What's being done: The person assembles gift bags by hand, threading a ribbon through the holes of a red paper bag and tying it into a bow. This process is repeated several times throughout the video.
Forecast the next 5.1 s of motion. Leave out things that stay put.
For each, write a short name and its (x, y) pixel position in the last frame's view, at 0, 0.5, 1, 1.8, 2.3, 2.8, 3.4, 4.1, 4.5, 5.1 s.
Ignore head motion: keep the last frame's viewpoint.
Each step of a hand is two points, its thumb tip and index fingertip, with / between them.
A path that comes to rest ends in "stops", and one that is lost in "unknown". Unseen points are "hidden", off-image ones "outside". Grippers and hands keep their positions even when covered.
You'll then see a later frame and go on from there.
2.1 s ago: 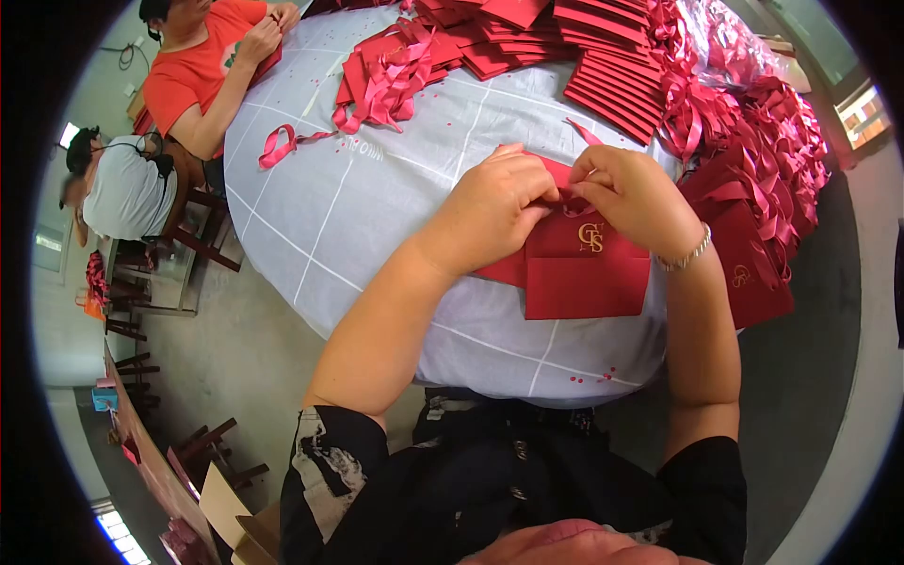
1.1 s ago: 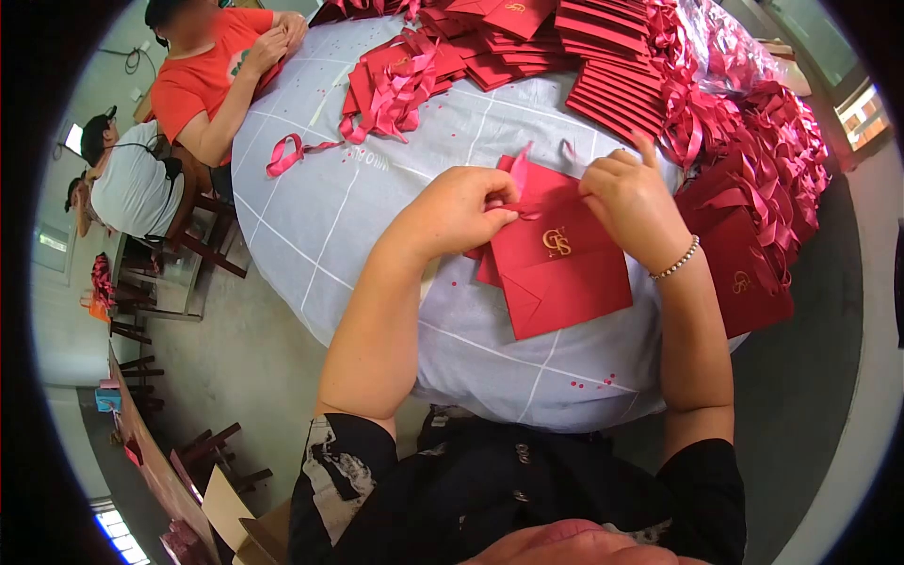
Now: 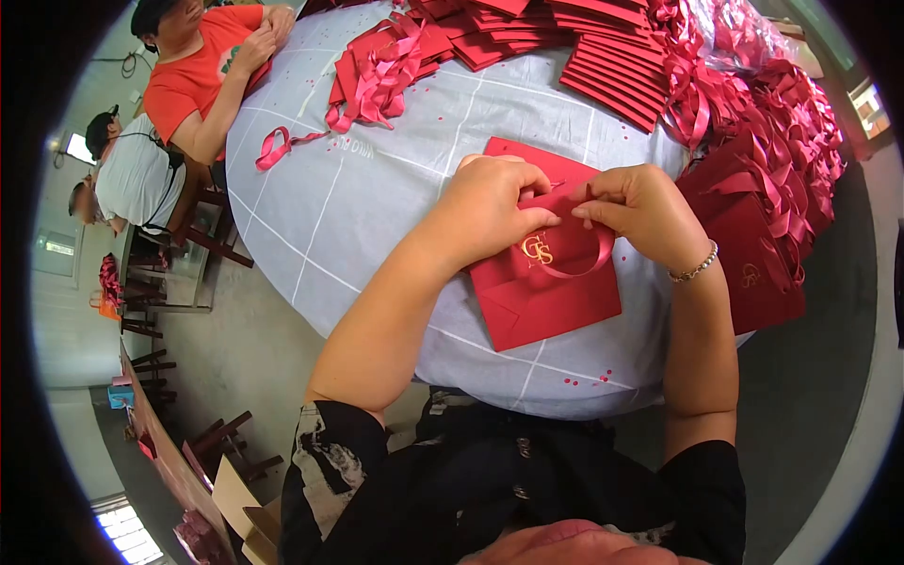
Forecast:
red paper bag with gold logo: (545, 275) (527, 268) (532, 268) (539, 275) (524, 284) (532, 296) (550, 307) (585, 271) (530, 288) (573, 260)
pink satin ribbon: (582, 268) (560, 264) (539, 256) (534, 264) (537, 258) (577, 295) (594, 201) (570, 177) (579, 171) (556, 195)
left hand: (544, 211)/(542, 186) (519, 206)/(511, 199) (520, 200)/(512, 193) (525, 207)/(522, 199) (516, 222)/(519, 211) (540, 256)/(551, 252) (537, 255)/(545, 251) (544, 208)/(551, 209) (520, 175)/(530, 198) (530, 171)/(513, 191)
right hand: (579, 206)/(583, 211) (565, 200)/(554, 192) (552, 203)/(554, 205) (555, 209)/(559, 204) (562, 217)/(558, 193) (575, 234)/(572, 222) (627, 129)/(634, 130) (562, 195)/(545, 181) (596, 178)/(578, 158) (616, 141)/(639, 124)

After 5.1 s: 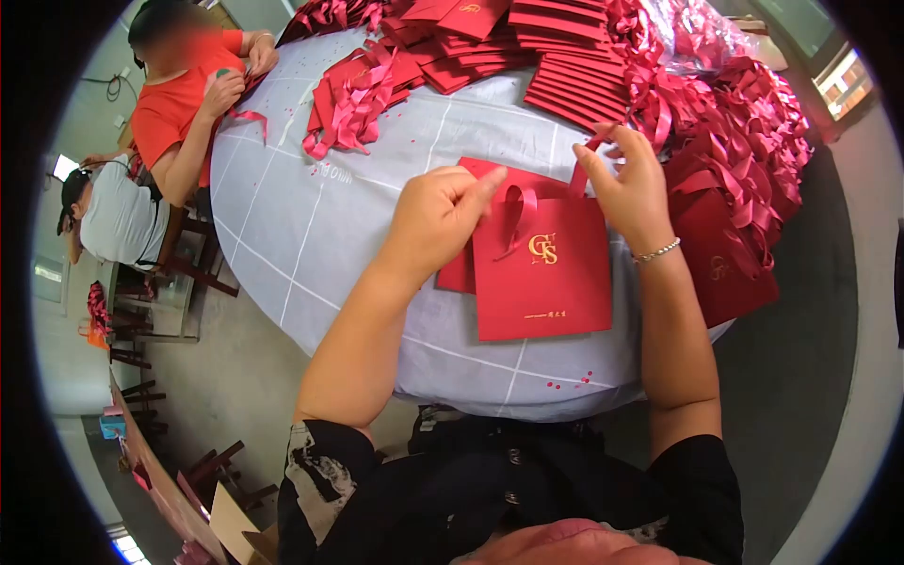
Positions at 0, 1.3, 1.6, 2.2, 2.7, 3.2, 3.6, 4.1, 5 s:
red paper bag with gold logo: (542, 268) (532, 293) (526, 296) (506, 277) (507, 269) (511, 273) (508, 272) (531, 254) (525, 254)
pink satin ribbon: (523, 209) (534, 195) (534, 195) (514, 180) (515, 177) (520, 175) (488, 155) hidden hidden
pink satin ribbon: hidden hidden hidden hidden (561, 175) (548, 197) (513, 197) (535, 180) (504, 203)
bunch of pink ribbons: (653, 113) (652, 89) (635, 82) (587, 132) stops
left hand: (497, 188)/(483, 208) (512, 265)/(508, 229) (504, 268)/(503, 236) (485, 230)/(471, 218) (489, 219)/(475, 211) (492, 223)/(480, 214) (489, 238)/(492, 213) (490, 227)/(484, 209) (489, 220)/(490, 202)
right hand: (577, 154)/(600, 135) (649, 87)/(650, 84) (663, 66)/(649, 67) (581, 176)/(559, 157) (580, 176)/(586, 179) (551, 253)/(542, 232) (518, 212)/(523, 204) (539, 190)/(543, 184) (513, 204)/(512, 200)

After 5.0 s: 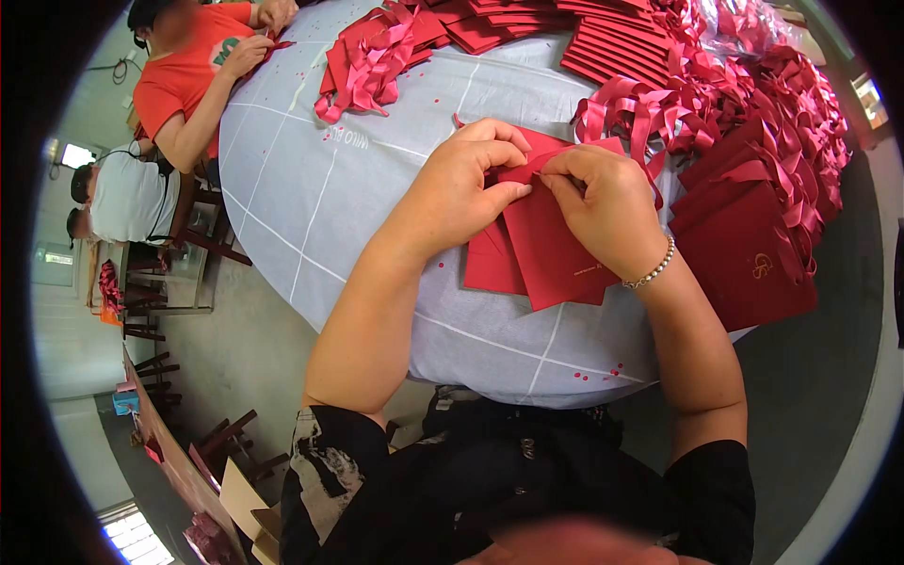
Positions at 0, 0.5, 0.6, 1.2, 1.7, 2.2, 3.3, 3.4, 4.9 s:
red paper bag with gold logo: (562, 233) (569, 229) (568, 227) (573, 226) (587, 229) (580, 236) (566, 249) (568, 247) (515, 274)
pink satin ribbon: (541, 175) (544, 173) (542, 179) (546, 165) (566, 176) (598, 196) (601, 211) (600, 211) (600, 258)
left hand: (523, 192)/(525, 173) (526, 188)/(531, 168) (527, 187)/(534, 167) (530, 183)/(534, 161) (536, 187)/(544, 169) (529, 187)/(521, 175) (516, 192)/(509, 186) (516, 194)/(511, 185) (539, 209)/(537, 178)
right hand: (552, 177)/(550, 172) (556, 172)/(559, 175) (552, 181)/(556, 185) (556, 168)/(564, 170) (572, 157)/(583, 144) (543, 173)/(554, 158) (546, 188)/(557, 170) (544, 188)/(551, 166) (658, 303)/(659, 288)

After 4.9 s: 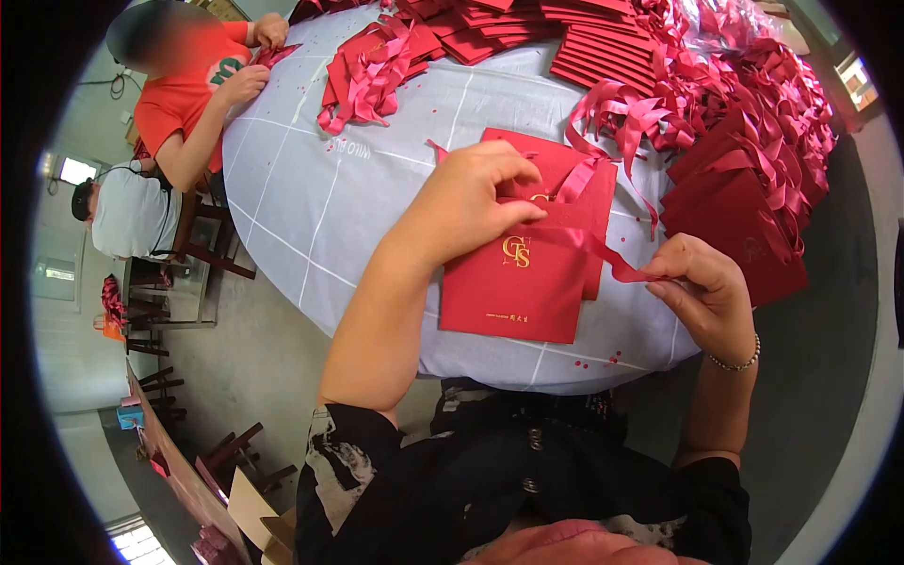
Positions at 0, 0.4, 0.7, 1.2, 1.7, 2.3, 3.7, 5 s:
red paper bag with gold logo: (514, 268) (511, 276) (511, 270) (516, 261) (521, 261) (523, 252) (519, 252) (568, 269)
pink satin ribbon: (576, 181) (569, 181) (562, 177) (547, 167) (548, 166) (537, 157) (550, 159) hidden
pink satin ribbon: (593, 249) (602, 246) (608, 218) (543, 248) (545, 249) (539, 240) (546, 242) (559, 271)
left hand: (534, 207)/(531, 178) (515, 244)/(528, 204) (516, 233)/(520, 205) (522, 209)/(513, 195) (526, 208)/(520, 193) (522, 194)/(514, 181) (525, 204)/(523, 191) (547, 248)/(563, 242)
right hand: (650, 287)/(649, 273) (665, 255)/(668, 240) (684, 198)/(676, 195) (556, 211)/(568, 213) (555, 202)/(569, 203) (550, 205)/(559, 202) (562, 185)/(572, 172) (549, 182)/(535, 181)

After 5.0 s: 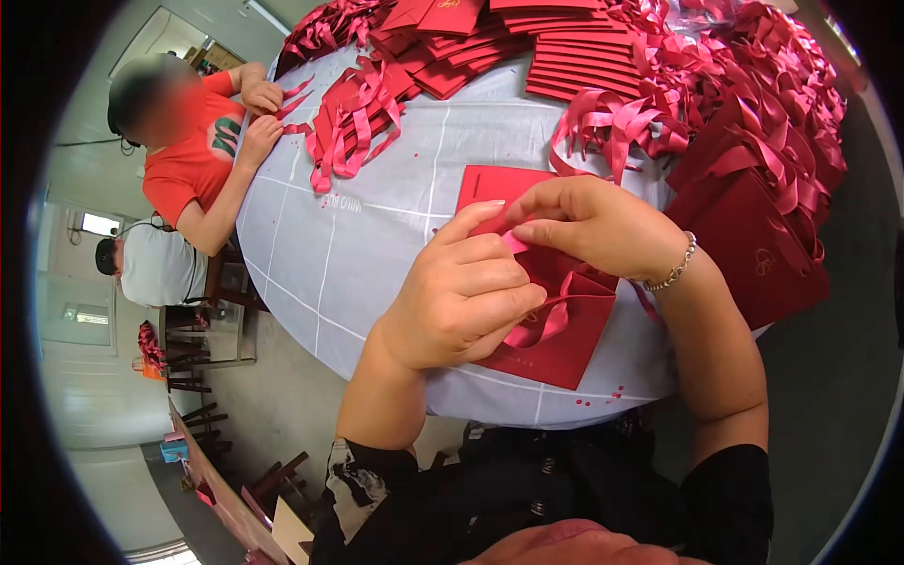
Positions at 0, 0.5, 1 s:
red paper bag with gold logo: (544, 322) (529, 337) (541, 258)
pink satin ribbon: (544, 318) (535, 200) (475, 168)
left hand: (522, 301)/(534, 296) (530, 283)/(522, 279) (477, 220)/(473, 209)
right hand: (523, 225)/(510, 224) (551, 136)/(555, 151) (536, 246)/(521, 195)

